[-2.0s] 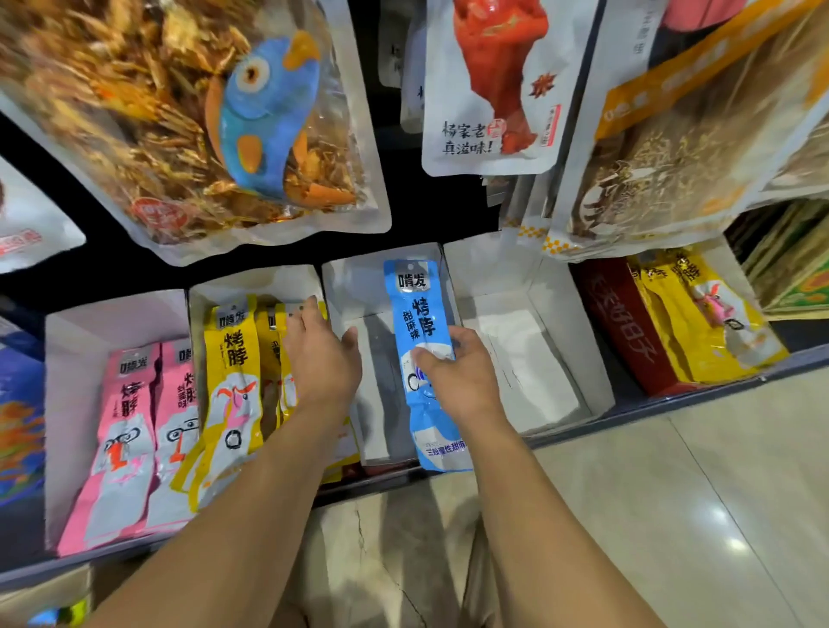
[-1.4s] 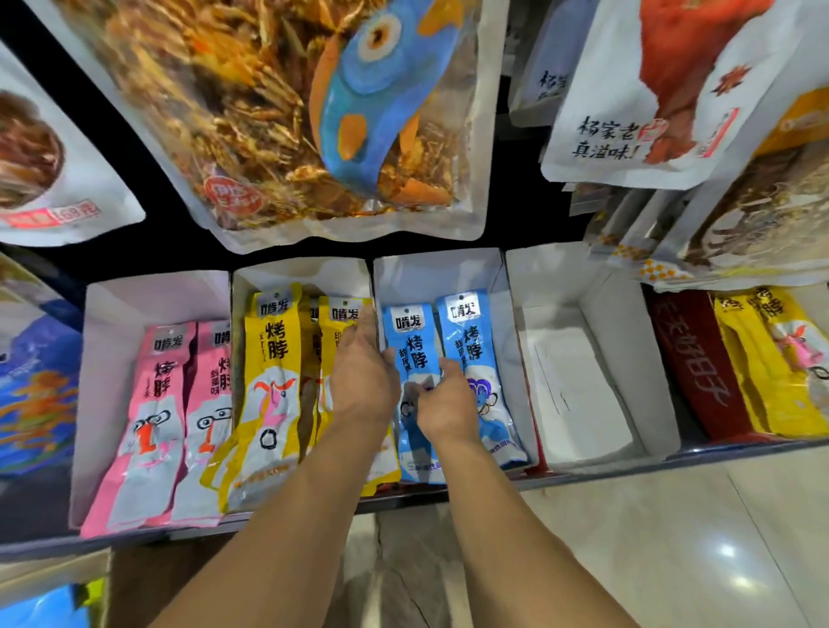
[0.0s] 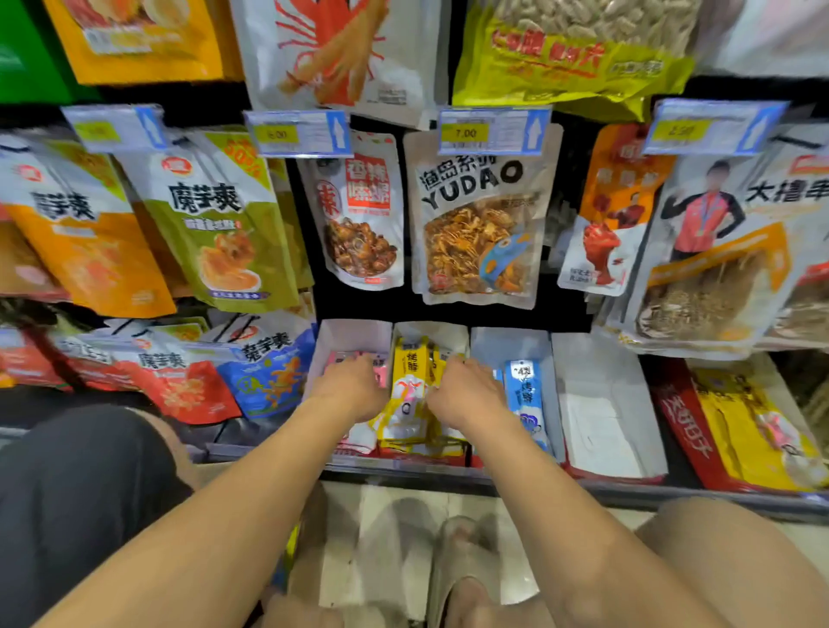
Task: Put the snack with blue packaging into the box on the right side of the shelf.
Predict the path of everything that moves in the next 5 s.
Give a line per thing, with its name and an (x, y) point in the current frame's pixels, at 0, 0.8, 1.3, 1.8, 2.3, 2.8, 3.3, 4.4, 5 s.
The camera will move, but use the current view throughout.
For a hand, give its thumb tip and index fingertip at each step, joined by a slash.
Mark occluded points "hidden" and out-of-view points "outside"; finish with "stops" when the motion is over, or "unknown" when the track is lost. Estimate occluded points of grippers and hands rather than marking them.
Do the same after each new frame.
blue snack packet: hidden hidden (202, 570) (197, 576) (171, 560) (180, 530) (198, 489) (429, 433) (518, 416)
blue snack packet: hidden hidden (187, 512) (197, 515) (200, 508) (215, 475) (271, 446) (501, 437) (584, 430)
left hand: (384, 390)/(367, 369) (182, 482)/(153, 488) (179, 537)/(144, 580) (194, 555)/(139, 607) (185, 544)/(123, 592) (166, 501)/(179, 514) (201, 461)/(209, 454) (438, 407)/(426, 413) (515, 406)/(508, 412)
right hand: (432, 389)/(452, 367) (237, 445)/(256, 426) (206, 514)/(213, 482) (212, 528)/(219, 508) (226, 507)/(224, 503) (231, 462)/(240, 461) (249, 458)/(277, 450) (487, 428)/(488, 425) (575, 425)/(569, 419)

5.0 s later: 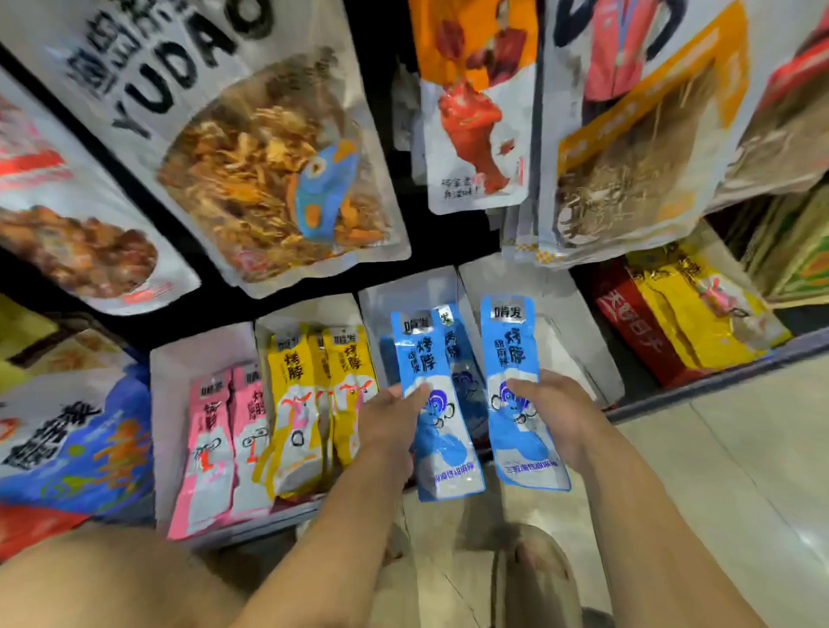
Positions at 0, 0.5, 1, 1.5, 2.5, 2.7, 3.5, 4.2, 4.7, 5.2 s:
blue snack packet: (437, 404) (458, 369) stops
blue snack packet: (521, 392) (530, 368) (522, 374) (447, 362) (404, 382) (409, 387) stops
left hand: (432, 385)/(426, 394) (451, 361)/(440, 372) (449, 358)/(427, 359) (371, 348)/(356, 329) (370, 355)/(360, 329) (351, 366)/(338, 334) outside outside outside outside
right hand: (509, 388)/(500, 381) (518, 358)/(513, 356) (510, 364)/(505, 360) (442, 357)/(438, 351) (403, 381)/(423, 372) (393, 382)/(414, 366) outside outside outside outside

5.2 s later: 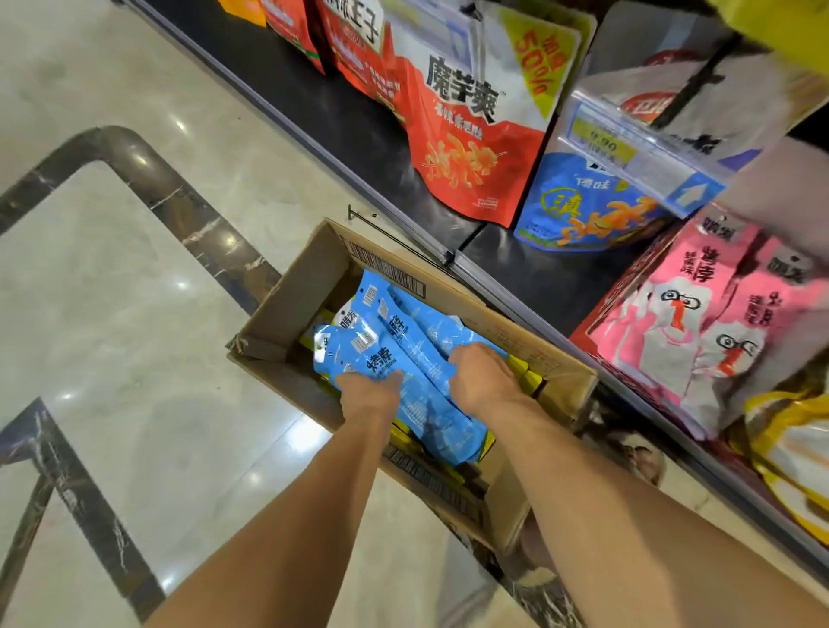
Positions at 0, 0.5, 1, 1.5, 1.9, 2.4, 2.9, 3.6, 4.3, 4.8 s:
blue snack packet: (399, 386) (371, 353) (328, 309) (582, 309) hidden hidden outside outside outside outside
blue snack packet: (443, 342) (438, 342) (473, 266) outside hidden hidden outside outside outside outside
left hand: (399, 372)/(366, 380) (351, 307)/(341, 302) (387, 289)/(339, 277) (736, 78)/(730, 70) unknown
right hand: (458, 378)/(457, 368) (462, 337)/(454, 338) (437, 303)/(444, 309) outside unknown

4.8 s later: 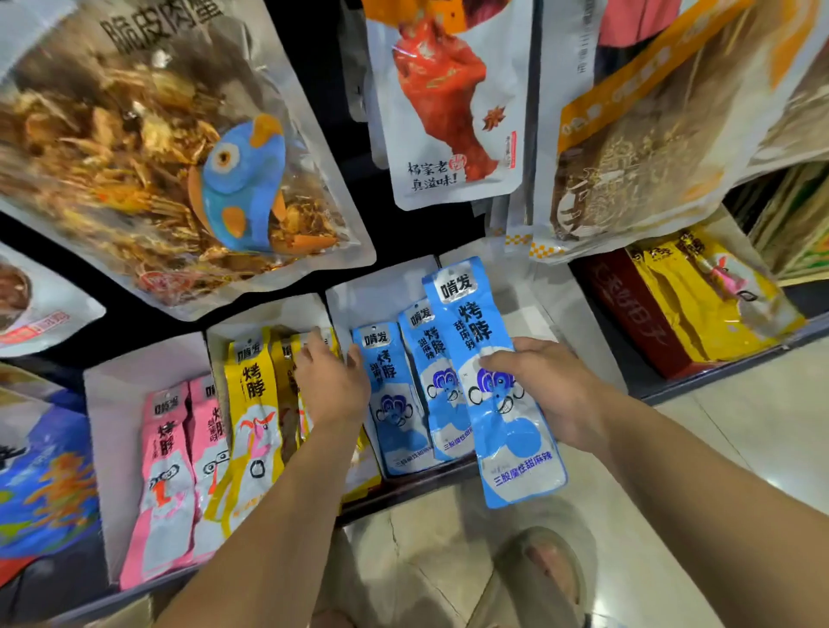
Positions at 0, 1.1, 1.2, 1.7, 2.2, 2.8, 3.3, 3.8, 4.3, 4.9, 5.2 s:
blue snack packet: (492, 382) (391, 396) (391, 397) (389, 411) stops
left hand: (351, 344)/(320, 333) (347, 353)/(338, 331) (348, 353)/(337, 333) (342, 370)/(315, 350) outside outside outside outside outside outside outside
right hand: (478, 366)/(472, 361) (391, 382)/(412, 365) (389, 382)/(406, 371) (395, 405)/(410, 375) (95, 470)/(150, 361) outside outside outside outside outside outside

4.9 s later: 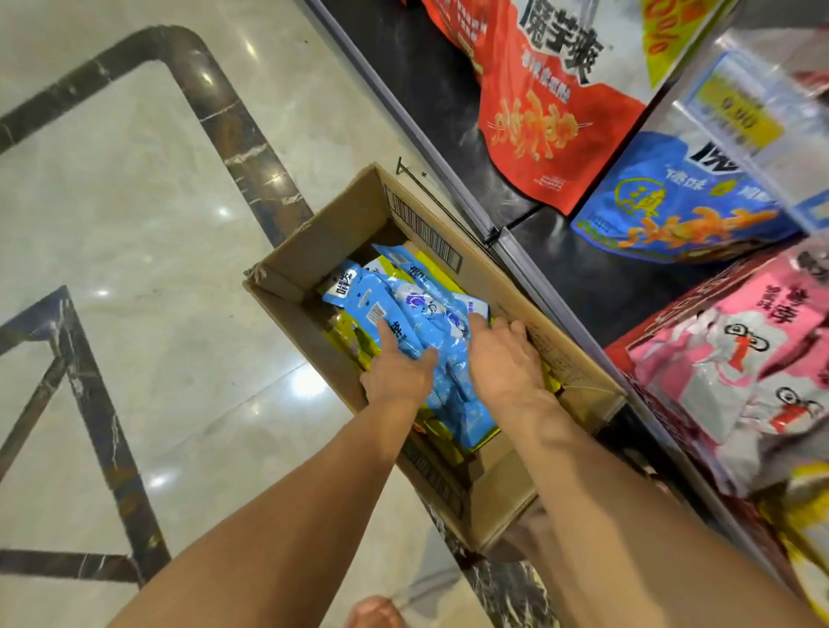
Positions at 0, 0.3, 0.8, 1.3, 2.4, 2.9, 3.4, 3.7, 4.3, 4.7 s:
blue snack packet: (408, 356) (401, 342) (356, 289) hidden hidden hidden outside outside outside outside
blue snack packet: (440, 304) (447, 327) (483, 229) hidden hidden outside outside outside outside outside
left hand: (427, 344)/(373, 317) (428, 332)/(367, 304) (395, 249)/(388, 251) (470, 2)/(390, 51) unknown
right hand: (485, 351)/(480, 320) (473, 340)/(472, 325) (465, 256)/(480, 241) unknown

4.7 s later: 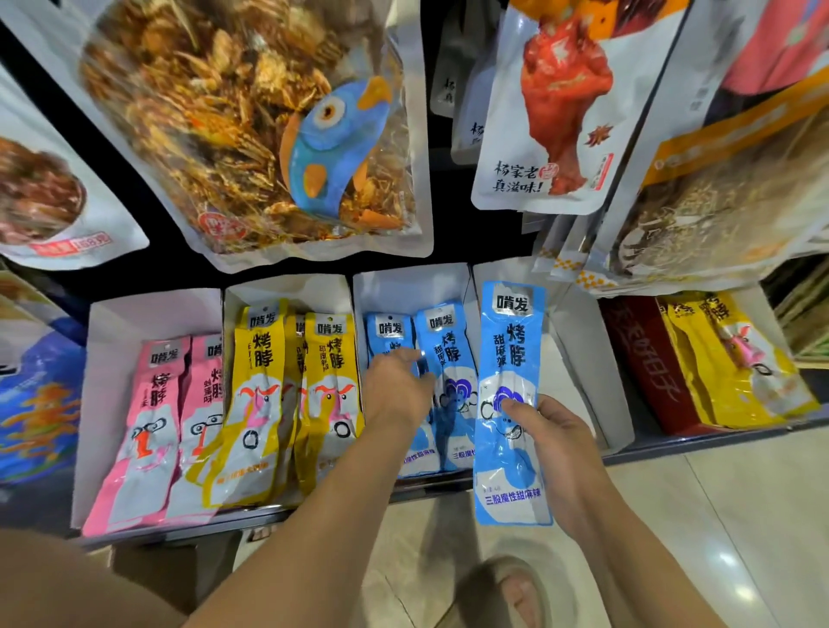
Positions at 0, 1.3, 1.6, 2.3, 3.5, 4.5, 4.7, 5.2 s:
blue snack packet: (510, 403) (409, 398) (413, 398) (413, 398) hidden hidden hidden hidden
left hand: (429, 371)/(414, 350) (360, 366)/(350, 337) (362, 383)/(361, 346) (69, 439)/(58, 399) outside outside outside outside
right hand: (499, 400)/(496, 402) (385, 400)/(412, 387) (384, 405)/(416, 388) (214, 417)/(277, 368) unknown

